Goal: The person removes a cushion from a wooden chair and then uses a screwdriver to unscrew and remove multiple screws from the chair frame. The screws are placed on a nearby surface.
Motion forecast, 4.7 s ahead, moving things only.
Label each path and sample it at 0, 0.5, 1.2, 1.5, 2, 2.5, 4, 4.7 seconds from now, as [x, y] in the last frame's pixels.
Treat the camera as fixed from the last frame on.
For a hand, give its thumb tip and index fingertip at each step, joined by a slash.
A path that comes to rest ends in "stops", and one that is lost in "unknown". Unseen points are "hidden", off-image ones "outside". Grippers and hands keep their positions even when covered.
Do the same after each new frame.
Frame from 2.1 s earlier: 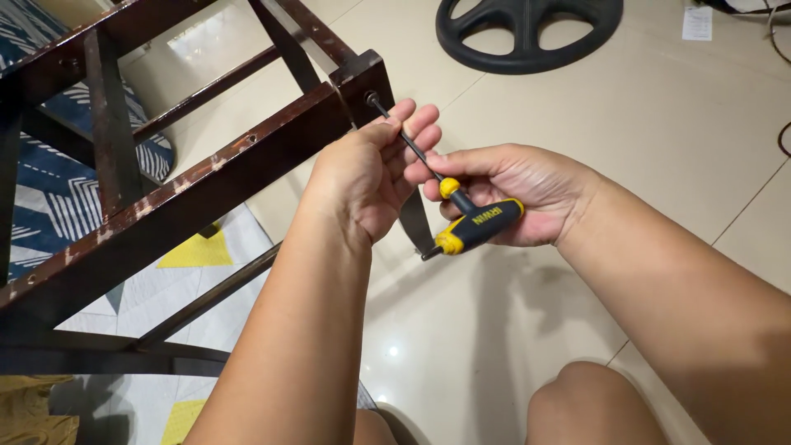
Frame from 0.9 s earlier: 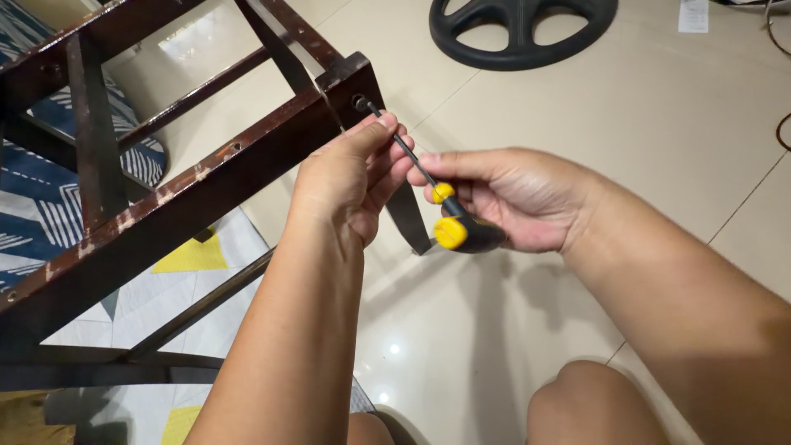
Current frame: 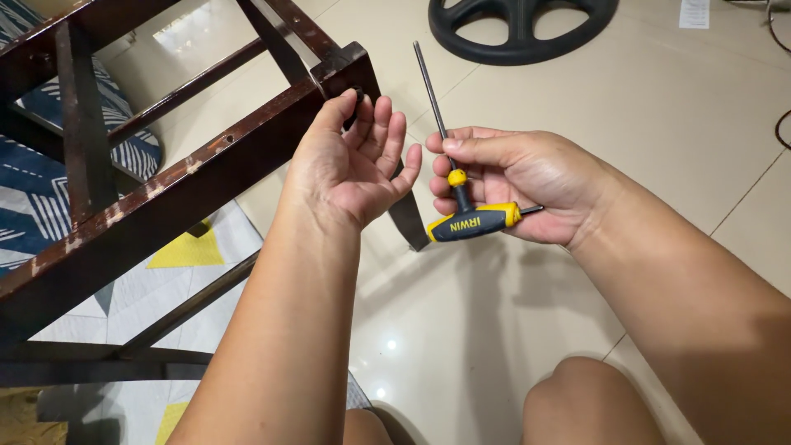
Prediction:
black and yellow T-handle hex key: [457, 179] [445, 210] [450, 200] [455, 182] [455, 178] [443, 170] [445, 183] [456, 191]
left hand: [353, 93]/[363, 104] [355, 99]/[384, 100] [381, 98]/[384, 101] [401, 103]/[392, 130] [389, 108]/[405, 110] [404, 93]/[403, 118] [381, 115]/[399, 118] [386, 120]/[400, 121]
right hand: [451, 141]/[431, 148] [430, 174]/[428, 181] [430, 162]/[425, 175] [434, 145]/[426, 159] [534, 147]/[447, 200] [486, 147]/[451, 161] [427, 146]/[415, 174] [429, 159]/[423, 182]

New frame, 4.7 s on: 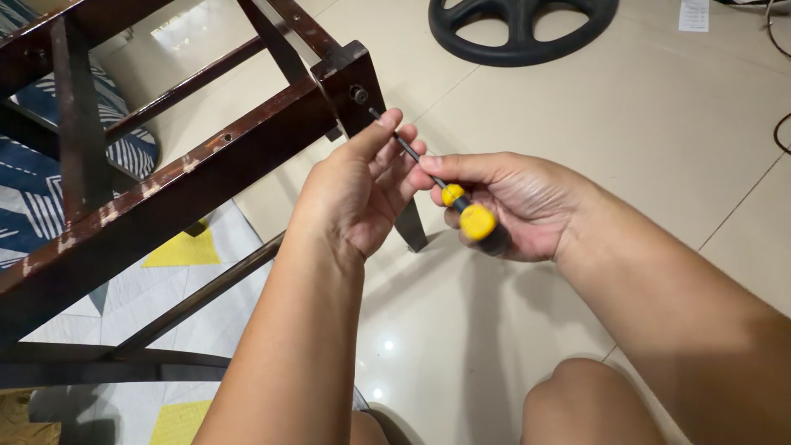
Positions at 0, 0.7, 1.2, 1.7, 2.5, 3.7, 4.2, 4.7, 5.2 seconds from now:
black and yellow T-handle hex key: [452, 194] [462, 163] [456, 154] [439, 143] [459, 119] [131, 336] outside outside outside
long brass bolt: [360, 94] [366, 107] [386, 98] [379, 49] [420, 26] outside outside outside outside
left hand: [382, 122]/[395, 122] [366, 110]/[381, 112] [404, 140]/[416, 152] [305, 61]/[305, 77] [351, 84]/[361, 95] outside outside outside outside
right hand: [425, 162]/[419, 184] [454, 118]/[427, 122] [394, 118]/[403, 134] [383, 79]/[380, 92] [430, 51]/[413, 71] [12, 345]/[20, 321] outside outside outside

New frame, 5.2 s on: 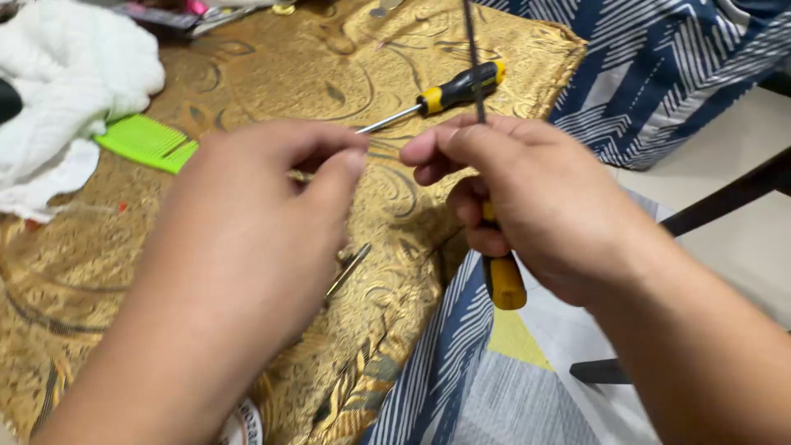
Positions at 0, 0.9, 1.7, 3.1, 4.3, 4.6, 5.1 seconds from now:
black and yellow T-handle hex key: [491, 213] outside outside outside outside outside [701, 205]
long brass bolt: [300, 177] hidden hidden hidden hidden hidden [504, 233]
dark wooden chair frame: [735, 198] [735, 198] [735, 198] outside outside stops
left hand: [353, 166]/[354, 161] outside outside outside outside outside [726, 166]/[693, 138]
right hand: [447, 137]/[411, 162] outside outside outside outside outside [710, 254]/[714, 231]

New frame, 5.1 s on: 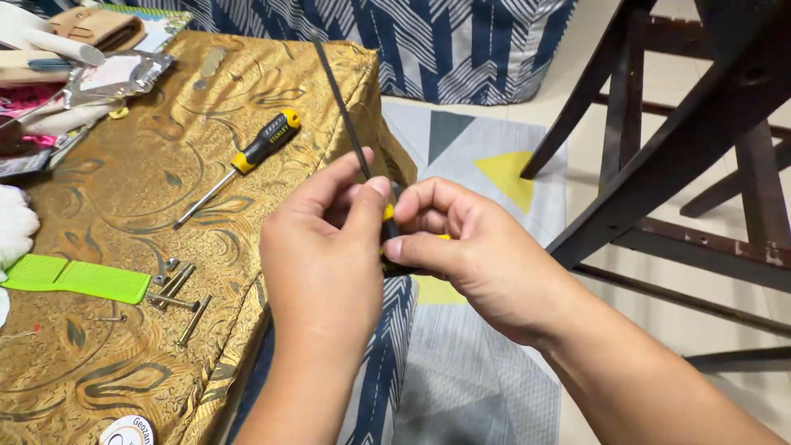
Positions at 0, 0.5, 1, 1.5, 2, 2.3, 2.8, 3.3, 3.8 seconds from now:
black and yellow T-handle hex key: [386, 211] [474, 199] [668, 291] outside outside outside outside outside outside
dark wooden chair frame: [704, 241] [704, 241] [704, 241] [736, 249] [737, 250] [686, 248] [695, 251] [675, 252] [689, 246]
left hand: [384, 182]/[377, 159] [481, 178]/[475, 161] [556, 216]/[546, 188] [639, 221]/[585, 162] [621, 217]/[574, 164] [636, 264]/[581, 251] [718, 218]/[650, 244] [677, 190]/[655, 188] [571, 202]/[544, 171]
right hand: [398, 246]/[404, 226] [480, 238]/[491, 220] [663, 318]/[629, 297] outside outside outside outside outside outside

